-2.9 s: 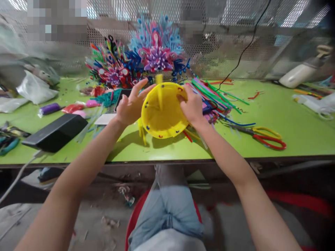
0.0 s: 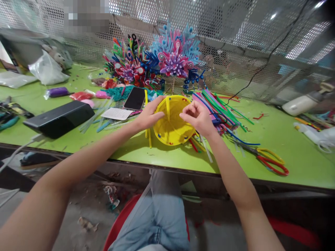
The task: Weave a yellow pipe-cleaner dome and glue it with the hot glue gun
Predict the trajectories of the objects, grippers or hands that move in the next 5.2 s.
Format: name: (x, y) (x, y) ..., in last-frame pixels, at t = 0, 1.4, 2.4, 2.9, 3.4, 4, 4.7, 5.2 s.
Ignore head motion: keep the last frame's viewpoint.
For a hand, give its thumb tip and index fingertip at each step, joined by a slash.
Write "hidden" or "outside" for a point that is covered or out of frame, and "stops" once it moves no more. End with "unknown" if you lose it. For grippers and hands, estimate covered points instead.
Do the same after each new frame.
yellow pipe-cleaner dome: (174, 121) (171, 109) (171, 109) (173, 110) (166, 114) (164, 115) (165, 116) (171, 114)
left hand: (165, 115)/(171, 102) (172, 111)/(164, 113) (167, 117)/(161, 117) (160, 129)/(161, 130) (165, 129)/(165, 129) (166, 130)/(169, 128) (174, 140)/(169, 138) (160, 132)/(160, 135)
right hand: (179, 115)/(191, 112) (174, 127)/(169, 112) (166, 127)/(160, 116) (189, 107)/(195, 94) (180, 122)/(183, 101) (180, 124)/(180, 102) (181, 124)/(183, 103) (197, 114)/(194, 108)

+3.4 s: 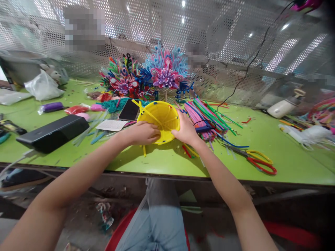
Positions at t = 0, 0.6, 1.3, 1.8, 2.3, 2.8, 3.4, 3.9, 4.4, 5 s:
yellow pipe-cleaner dome: (159, 123) (157, 124) (158, 124) (164, 122) (160, 124) (160, 119) (165, 126) stops
blue hot glue gun: (202, 128) (202, 128) (202, 128) (202, 128) (202, 128) (202, 109) (184, 120) (175, 124) (173, 127) (173, 129)
left hand: (159, 137)/(159, 137) (160, 138)/(163, 135) (168, 147)/(163, 146) (154, 140)/(155, 143) (145, 140)/(151, 142) (153, 137)/(153, 138) (160, 146)/(166, 144) (160, 148)/(166, 145) stops
right hand: (173, 130)/(175, 110) (173, 131)/(172, 111) (174, 131)/(175, 112) (189, 121)/(185, 116) (198, 133)/(195, 127) (202, 118)/(201, 119) (184, 126)/(186, 128) (177, 129)/(179, 131) stops

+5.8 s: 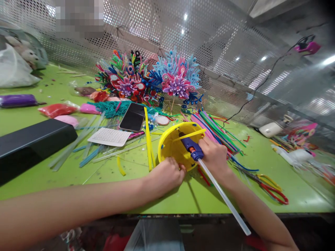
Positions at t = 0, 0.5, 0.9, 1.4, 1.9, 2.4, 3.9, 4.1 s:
blue hot glue gun: (192, 147) (194, 146) (195, 146) (194, 144) (194, 144) (198, 143) (205, 144) (207, 142)
right hand: (192, 147)/(198, 150) (195, 146)/(201, 148) (197, 145)/(202, 149) (195, 146)/(195, 143) (196, 144)/(199, 146) (201, 144)/(203, 147) (207, 141)/(205, 141) (209, 141)/(210, 144)

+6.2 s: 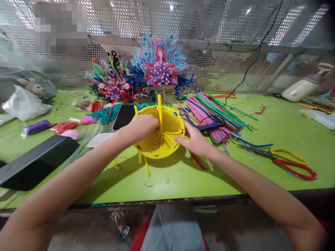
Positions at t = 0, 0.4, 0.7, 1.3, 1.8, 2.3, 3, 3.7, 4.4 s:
yellow pipe-cleaner dome: (159, 132) (158, 132) (158, 132) (157, 133) (155, 134) stops
right hand: (173, 138)/(170, 120) (173, 138)/(170, 120) (172, 138)/(170, 119) (173, 139)/(171, 119) (172, 142)/(169, 121) (173, 141)/(169, 122) (179, 134)/(174, 121) (177, 134)/(172, 122) (176, 134)/(172, 122)

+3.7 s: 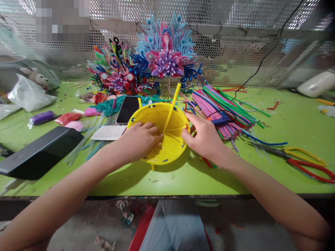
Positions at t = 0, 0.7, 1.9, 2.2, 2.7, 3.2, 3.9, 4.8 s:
yellow pipe-cleaner dome: (159, 133) (159, 131) (158, 133) (157, 132) (157, 132) (157, 132) (163, 133) (166, 131)
left hand: (161, 142)/(162, 139) (161, 142)/(161, 141) (163, 126)/(164, 129) (163, 126)/(165, 128) (162, 127)/(165, 128) (164, 128)/(166, 131) (151, 116)/(164, 107) (150, 115)/(162, 106)
right hand: (184, 129)/(178, 116) (183, 129)/(178, 116) (182, 130)/(179, 116) (182, 131)/(179, 116) (181, 131)/(179, 117) (182, 130)/(180, 115) (169, 123)/(165, 114) (162, 129)/(162, 128)

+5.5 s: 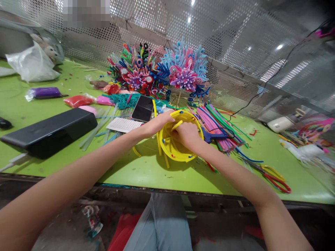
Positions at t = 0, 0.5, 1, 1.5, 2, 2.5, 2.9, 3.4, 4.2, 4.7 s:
right hand: (175, 130)/(175, 131) (175, 128)/(177, 127) (176, 128)/(172, 127) (175, 128)/(173, 128) (176, 123)/(174, 124) (174, 124)/(171, 122) (175, 124)/(172, 123) (178, 127)/(179, 122) (182, 126)/(180, 126) (182, 122)/(179, 123)

